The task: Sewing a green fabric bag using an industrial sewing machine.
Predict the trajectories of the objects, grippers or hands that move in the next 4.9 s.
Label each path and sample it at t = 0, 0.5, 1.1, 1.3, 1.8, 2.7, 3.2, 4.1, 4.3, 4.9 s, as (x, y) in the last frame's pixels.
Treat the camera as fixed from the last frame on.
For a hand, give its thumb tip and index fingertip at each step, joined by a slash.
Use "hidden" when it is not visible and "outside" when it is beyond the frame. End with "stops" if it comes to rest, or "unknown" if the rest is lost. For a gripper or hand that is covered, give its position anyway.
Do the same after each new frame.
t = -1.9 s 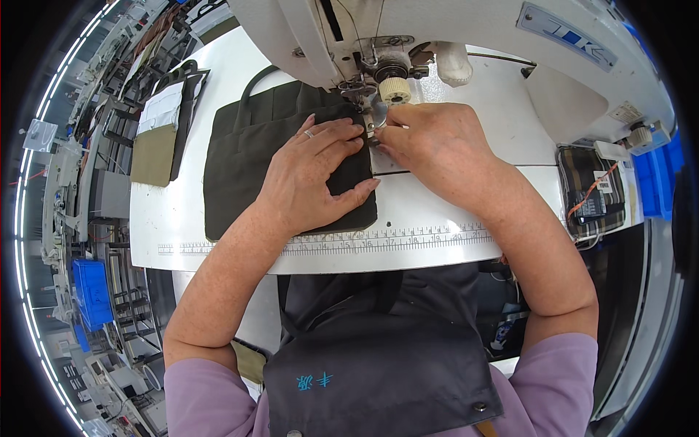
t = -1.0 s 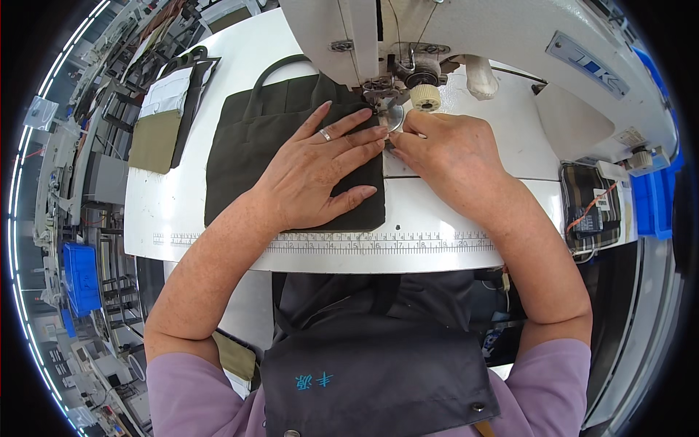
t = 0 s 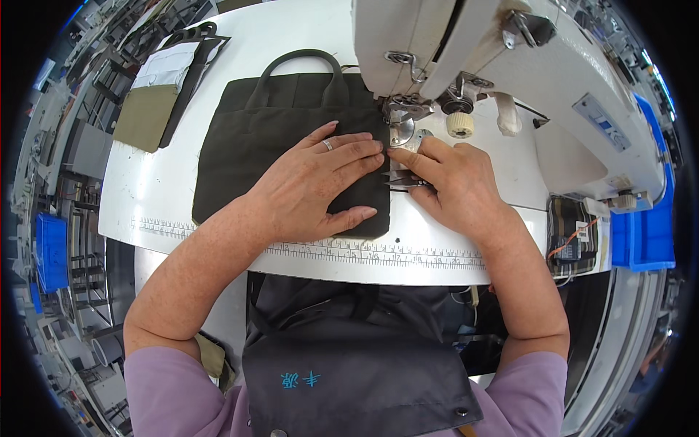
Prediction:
dark green fabric bag with handle: (291, 153) (294, 128) (298, 120) (299, 121) (299, 120) (301, 120) (300, 121) (295, 118) (297, 113) (292, 86)
black thread snips with orange cord: (411, 182) (420, 159) (421, 184) (422, 189) (425, 197) (421, 215) (426, 197) (420, 205) (420, 193) (416, 170)
left hand: (365, 209)/(377, 157) (371, 171)/(378, 125) (354, 192)/(364, 171) (351, 190)/(368, 170) (364, 179)/(371, 162) (364, 189)/(375, 181) (368, 189)/(371, 183) (334, 187)/(374, 185) (338, 174)/(376, 173) (338, 122)/(380, 122)
right hand: (412, 184)/(397, 156) (421, 170)/(408, 138) (415, 178)/(396, 163) (414, 182)/(395, 166) (405, 190)/(393, 168) (400, 209)/(395, 194) (405, 197)/(400, 178) (397, 190)/(400, 185) (402, 190)/(395, 176) (405, 169)/(396, 136)

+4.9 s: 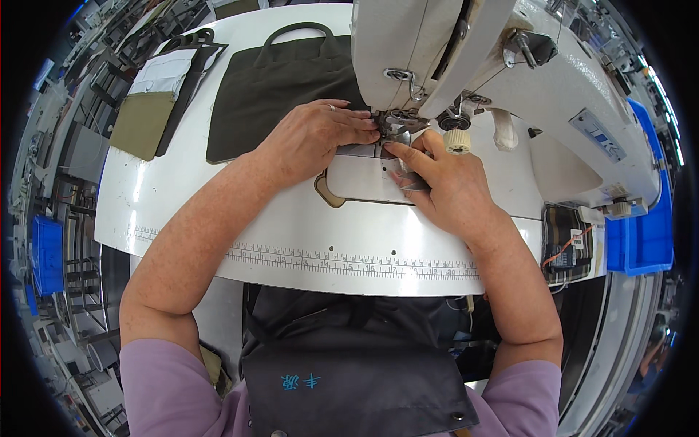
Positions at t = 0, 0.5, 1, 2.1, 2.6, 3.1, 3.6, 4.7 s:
dark green fabric bag with handle: (289, 96) (289, 98) (271, 139) (290, 209) (291, 203) (295, 208) (298, 221) (297, 223)
black thread snips with orange cord: (413, 181) (414, 180) (416, 179) (436, 156) (457, 139) (464, 134) (485, 157) (485, 157)
left hand: (335, 132)/(376, 132) (338, 136)/(378, 133) (353, 162)/(371, 135) (385, 188)/(380, 137) (383, 182)/(374, 131) (391, 199)/(377, 140) (331, 311)/(339, 287) (323, 290)/(334, 272)
right hand: (401, 180)/(392, 147) (403, 181)/(394, 148) (405, 180)/(395, 144) (429, 160)/(425, 140) (441, 137)/(452, 122) (451, 133)/(463, 117) (381, 324)/(384, 306) (337, 296)/(350, 315)

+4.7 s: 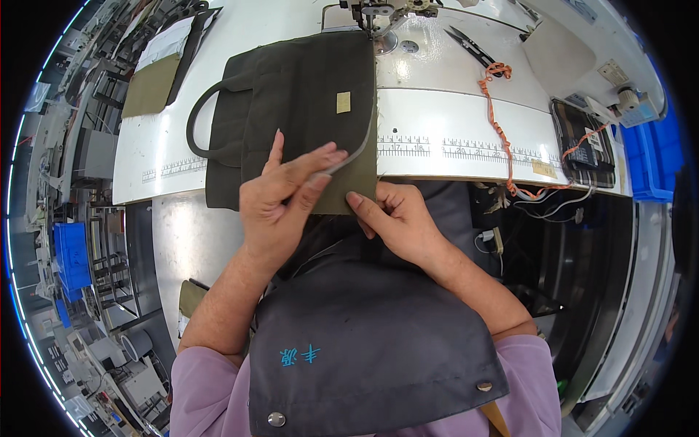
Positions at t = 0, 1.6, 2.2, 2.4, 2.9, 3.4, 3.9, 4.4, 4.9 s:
dark green fabric bag with handle: (297, 120) (296, 120) (304, 124) (304, 109) (302, 63) (299, 33) (299, 31) (297, 21) (286, 42)
left hand: (327, 179)/(336, 159) (288, 177)/(293, 152) (320, 214)/(341, 185) (324, 197)/(347, 168) (324, 131)/(355, 109) (314, 77)/(352, 63) (336, 81)/(368, 71) (333, 57)/(366, 49) (332, 74)/(365, 52)
right hand: (347, 198)/(364, 223) (378, 206)/(363, 192) (392, 208)/(389, 205) (392, 190)/(391, 185) (393, 128)/(395, 120) (381, 74)/(387, 72) (393, 79)/(391, 70) (390, 72)/(389, 56) (391, 67)/(386, 56)

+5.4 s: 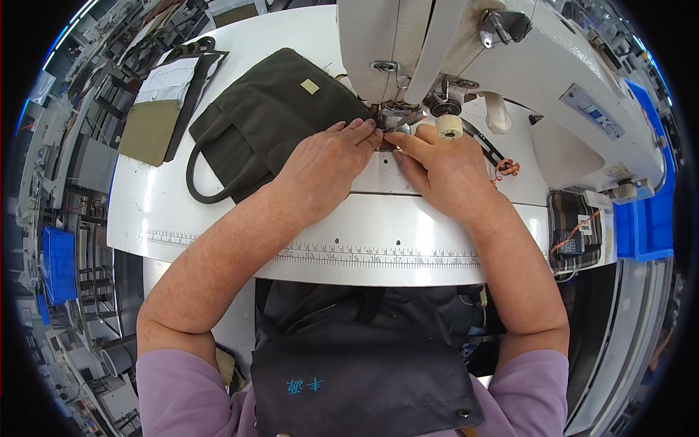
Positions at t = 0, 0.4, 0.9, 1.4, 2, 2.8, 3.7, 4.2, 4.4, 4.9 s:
dark green fabric bag with handle: (277, 129) (278, 131) (297, 212) (297, 203) (295, 200) (299, 198) (297, 138) (298, 136) (299, 136) (295, 131)
left hand: (336, 160)/(373, 129) (337, 135)/(369, 117) (373, 182)/(376, 137) (372, 179)/(380, 135) (360, 232)/(368, 210) (368, 269)/(378, 222) (369, 171)/(375, 143) (357, 162)/(367, 146) (360, 175)/(366, 154) (373, 179)/(372, 144)
right hand: (400, 154)/(395, 140) (399, 153)/(397, 140) (401, 151)/(395, 139) (401, 152)/(398, 142) (412, 188)/(411, 176) (411, 197)/(395, 190) (404, 167)/(400, 158) (397, 176)/(404, 174) (400, 180)/(402, 173) (401, 173)/(391, 150)

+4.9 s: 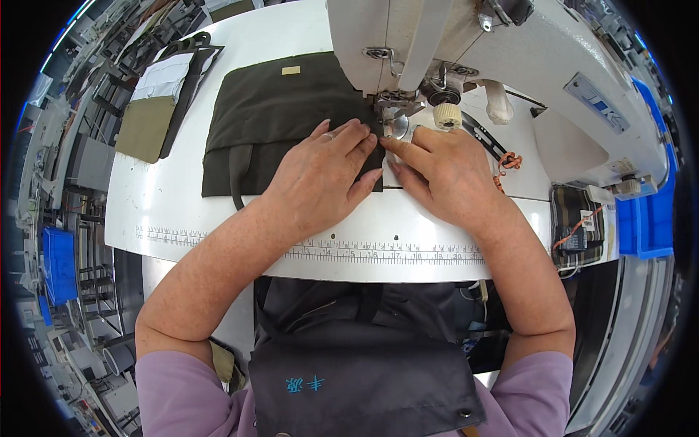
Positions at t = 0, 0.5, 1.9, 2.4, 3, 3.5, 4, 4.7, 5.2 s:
dark green fabric bag with handle: (291, 125) (292, 98) (251, 226) (251, 226) (251, 226) (237, 247) (160, 346) (215, 350) (220, 361)
left hand: (371, 172)/(370, 137) (367, 135)/(367, 113) outside outside (215, 307)/(175, 277) (218, 326)/(201, 318) (136, 384)/(144, 375) (192, 376)/(189, 379) (144, 247)/(134, 243)
right hand: (400, 167)/(390, 143) (400, 157)/(400, 136) (429, 134)/(418, 120) (431, 136)/(418, 121) (438, 132)/(424, 117) (450, 114)/(436, 98) (453, 106)/(441, 92) (462, 105)/(451, 91) (448, 135)/(435, 120)

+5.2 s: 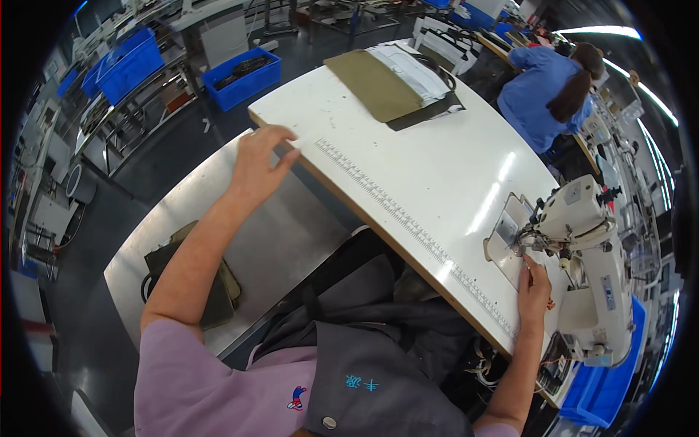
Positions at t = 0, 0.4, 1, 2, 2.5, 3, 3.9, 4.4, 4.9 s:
dark green fabric bag with olive and white lining: (388, 83) (382, 79) (386, 76) (439, 246) (451, 255) (443, 242) (453, 245) stops
black thread snips with orange cord: hidden hidden (546, 283) (546, 283) (546, 283) (543, 271) (512, 267) (505, 271) (507, 270)
left hand: (293, 152)/(290, 140) (430, 100)/(425, 77) (427, 80)/(417, 86) (402, 154)/(398, 154) (494, 265)/(499, 249) (486, 256)/(482, 247) (479, 264)/(485, 258) (480, 265)/(482, 257) (483, 258)/(483, 252)
right hand: (526, 269)/(525, 256) (521, 274)/(521, 263) (402, 154)/(412, 126) (477, 291)/(480, 262) (481, 291)/(490, 270) (533, 281)/(539, 273) (505, 271)/(509, 258) (501, 278)/(503, 274) (504, 277)/(506, 273)

